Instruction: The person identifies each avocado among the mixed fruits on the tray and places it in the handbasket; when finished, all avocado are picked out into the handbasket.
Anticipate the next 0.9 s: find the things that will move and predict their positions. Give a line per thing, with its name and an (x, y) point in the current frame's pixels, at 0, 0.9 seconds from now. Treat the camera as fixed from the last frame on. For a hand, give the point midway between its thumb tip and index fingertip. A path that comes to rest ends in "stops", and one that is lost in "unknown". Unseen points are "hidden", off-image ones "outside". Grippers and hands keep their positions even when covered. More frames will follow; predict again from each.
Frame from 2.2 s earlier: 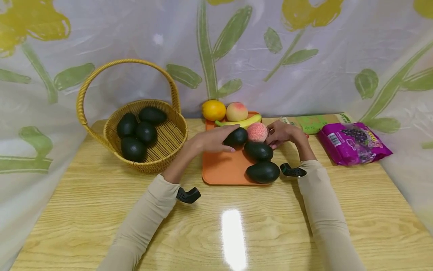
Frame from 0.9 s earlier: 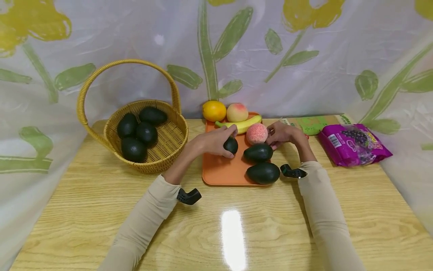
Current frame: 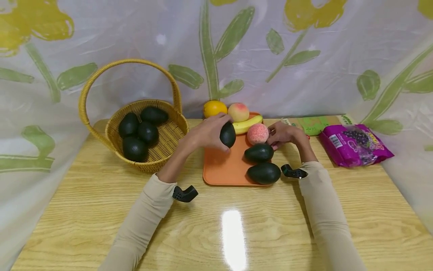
dark green avocado: (227, 135) (181, 113)
left hand: (227, 136) (185, 116)

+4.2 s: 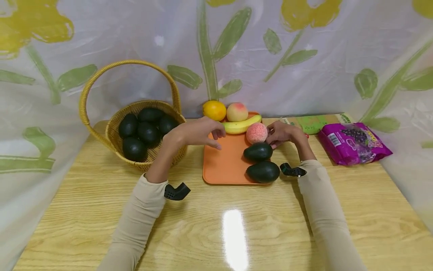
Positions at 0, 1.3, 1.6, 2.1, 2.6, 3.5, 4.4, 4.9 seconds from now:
dark green avocado: (263, 172) (263, 172) (263, 172) (263, 172) (262, 173) (249, 140) (211, 118) (203, 114)
left hand: (218, 144) (253, 171) (255, 174) (258, 173) (261, 174) (247, 142) (210, 121) (203, 117)

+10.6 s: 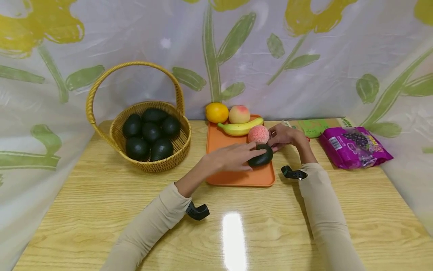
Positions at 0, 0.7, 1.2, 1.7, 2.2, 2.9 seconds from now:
left hand: (255, 160) (255, 164) (258, 165) (256, 162) (260, 162) (246, 152)

